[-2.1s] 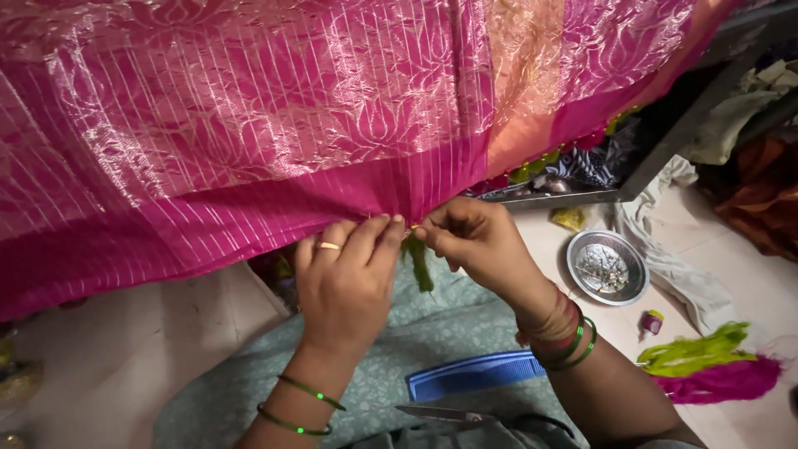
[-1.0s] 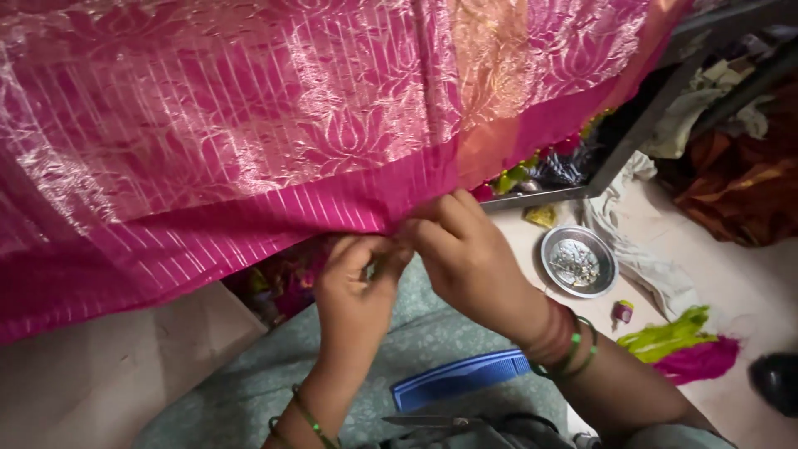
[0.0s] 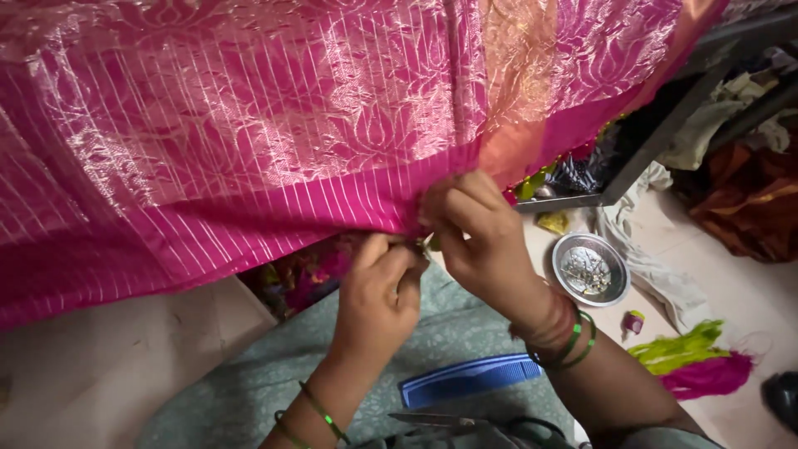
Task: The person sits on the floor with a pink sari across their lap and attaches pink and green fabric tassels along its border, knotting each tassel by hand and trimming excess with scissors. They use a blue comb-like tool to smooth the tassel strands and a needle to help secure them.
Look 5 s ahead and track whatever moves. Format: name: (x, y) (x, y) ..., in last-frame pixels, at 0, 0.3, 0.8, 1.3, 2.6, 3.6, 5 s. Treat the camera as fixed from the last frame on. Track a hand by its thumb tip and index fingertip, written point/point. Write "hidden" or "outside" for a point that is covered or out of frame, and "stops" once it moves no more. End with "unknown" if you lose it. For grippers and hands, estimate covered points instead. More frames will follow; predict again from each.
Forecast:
black-handled scissors: (471, 423) (471, 423) (471, 423) (471, 423) (471, 423) (471, 423) (561, 413)
green thread bundle: (424, 249) (410, 257) (412, 263) (413, 264) (411, 268) (405, 238) (411, 276)
left hand: (413, 267)/(415, 259) (426, 270)/(422, 259) (404, 243)/(405, 231) (408, 224)/(400, 226) (417, 249)/(413, 246) (405, 252)/(405, 249) (397, 230)/(394, 228)
right hand: (432, 219)/(430, 214) (428, 249)/(425, 245) (445, 241)/(443, 231) (450, 245)/(436, 234) (436, 251)/(433, 239) (494, 366)/(491, 360) outside

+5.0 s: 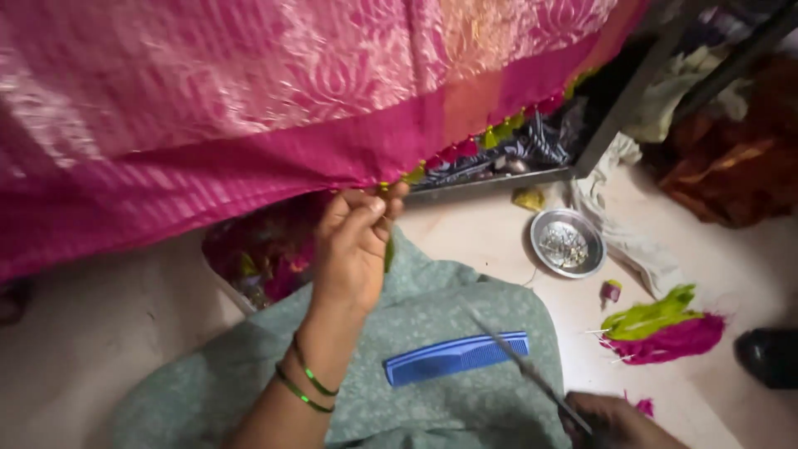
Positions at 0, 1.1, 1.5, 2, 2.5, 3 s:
pink brocade sari: (287, 100) (294, 87) (303, 82) (205, 153) stops
black-handled scissors: (542, 384) (549, 249) (505, 206) (521, 294) (459, 381) (459, 381)
green thread bundle: (388, 247) (391, 203) (392, 251) (373, 268) (330, 358) (325, 259)
thin needle: hidden hidden hidden hidden (334, 298) (388, 210)
left hand: (372, 201)/(369, 198) (388, 186)/(393, 185) (398, 204)/(410, 203) (367, 263)/(381, 269) (294, 403)/(313, 404) (298, 312)/(294, 305)
right hand: (571, 429)/(573, 422) (564, 317)/(568, 267) (529, 271)/(529, 221) (546, 336)/(538, 311) (405, 318)/(390, 311) (407, 203)/(398, 191)

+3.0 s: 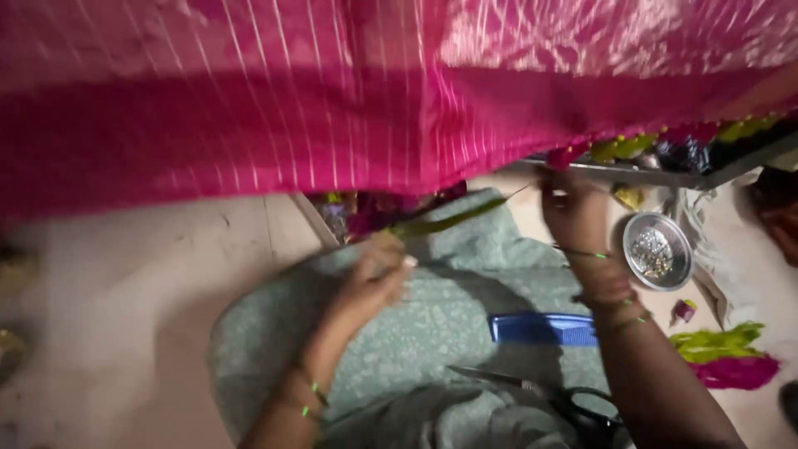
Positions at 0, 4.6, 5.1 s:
pink brocade sari: (349, 94) (447, 58) (368, 48)
green thread bundle: (443, 222) (745, 382) outside
left hand: (407, 269)/(398, 260) (358, 80)/outside (395, 293)/(389, 275)
right hand: (545, 185)/(539, 171) outside outside

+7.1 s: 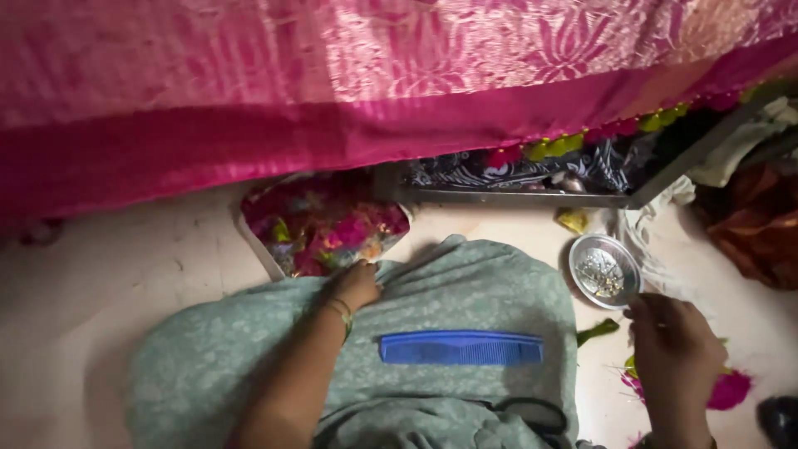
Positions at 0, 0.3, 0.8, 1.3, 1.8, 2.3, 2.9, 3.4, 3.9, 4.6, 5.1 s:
pink brocade sari: (337, 85) (337, 85) (337, 85) (337, 85) (423, 25) (425, 33) (405, 46) (410, 49) (403, 56) (382, 27) (371, 48)
green thread bundle: (596, 332) (563, 290) (426, 264) (618, 208) (511, 269) (465, 215) (454, 225) (459, 236) (448, 230) (434, 232) (444, 227)
tray of thread scraps: (324, 227) (345, 230) (331, 231) stops
thin needle: hidden hidden hidden hidden (508, 197) (482, 191) (465, 200) (452, 207) hidden hidden hidden
left hand: (380, 289)/(370, 272) (375, 284)/(374, 282) (462, 283)/(454, 282) (437, 193)/(430, 165) (472, 149)/(479, 142) (472, 184)/(472, 166) (469, 191)/(471, 177) (444, 196)/(445, 190) (437, 201)/(441, 187) (434, 185)/(447, 207) (452, 194)/(464, 212)
right hand: (636, 305)/(638, 301) (569, 242)/(572, 236) (507, 213)/(501, 212) (542, 235)/(535, 217) (514, 220)/(511, 211) (494, 201)/(484, 198) (492, 204)/(482, 205) (465, 216)/(456, 213) (473, 214)/(461, 208) (445, 205)/(447, 187) (487, 181)/(495, 172)

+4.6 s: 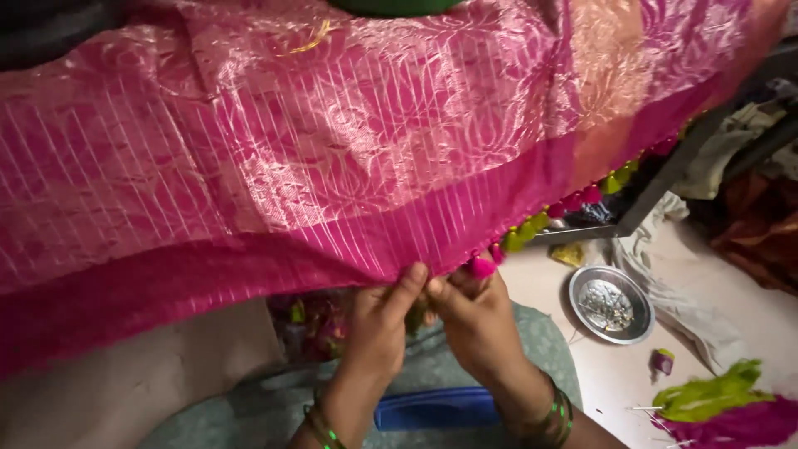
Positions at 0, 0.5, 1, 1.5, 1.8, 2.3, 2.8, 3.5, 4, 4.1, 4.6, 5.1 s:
pink brocade sari: (349, 156) (344, 169) (352, 170) (332, 179) (325, 183) (343, 183) (326, 183) (331, 195) (318, 180) (321, 177) (316, 169) (323, 172)
blue plastic comb: (439, 409) (439, 409) (439, 409) (439, 409) (439, 409) (439, 409) (439, 409) outside (508, 347) (496, 304) (510, 344) (495, 312)
green thread bundle: (418, 314) (425, 311) (432, 304) (427, 271) (463, 236) (489, 355) (419, 303) (407, 312) (410, 305) (392, 327) (407, 318) (410, 306)
thin needle: hidden hidden (491, 233) (607, 144) (728, 114) hidden hidden hidden hidden hidden hidden hidden
left hand: (415, 268)/(430, 286) (434, 273)/(448, 288) (416, 267)/(442, 274) (411, 258)/(427, 251) (411, 262)/(424, 252) (417, 306)/(427, 290) (412, 296)/(427, 301) (421, 273)/(429, 280) (411, 280)/(422, 287) (412, 281)/(423, 287) (409, 279)/(419, 283) (414, 283)/(420, 285)
right hand: (426, 288)/(426, 271) (452, 273)/(456, 267) (479, 233)/(483, 229) (547, 157)/(561, 147) (631, 119)/(661, 101) (606, 412)/(579, 411) (429, 273)/(419, 282) outside/(443, 443) (482, 349)/(454, 339) (484, 311)/(447, 292) (488, 339)/(458, 370) (478, 326)/(442, 317)

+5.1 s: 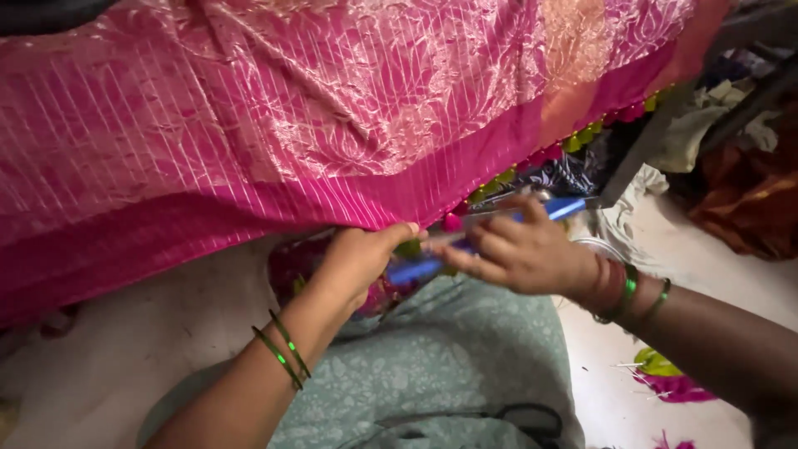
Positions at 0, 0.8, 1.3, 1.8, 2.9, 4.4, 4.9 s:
pink brocade sari: (324, 122) (327, 129) (324, 129) (330, 131) (313, 122) (274, 128) (277, 130)
blue plastic comb: (486, 239) (486, 223) (488, 229) (482, 281) (421, 380) stops
green thread bundle: (409, 249) (416, 272) (403, 289) (406, 268) (414, 251) (417, 283) (411, 280)
left hand: (412, 227)/(418, 231) (410, 225)/(418, 228) (410, 227)/(418, 229) (412, 228)/(422, 230) (414, 258)/(424, 254) (428, 247)/(429, 248) (423, 249)/(427, 245)
right hand: (472, 260)/(439, 249) (470, 238)/(442, 225) (463, 249)/(446, 234) (476, 300)/(444, 306) (426, 240)/(411, 231) outside (354, 134)/(345, 130)

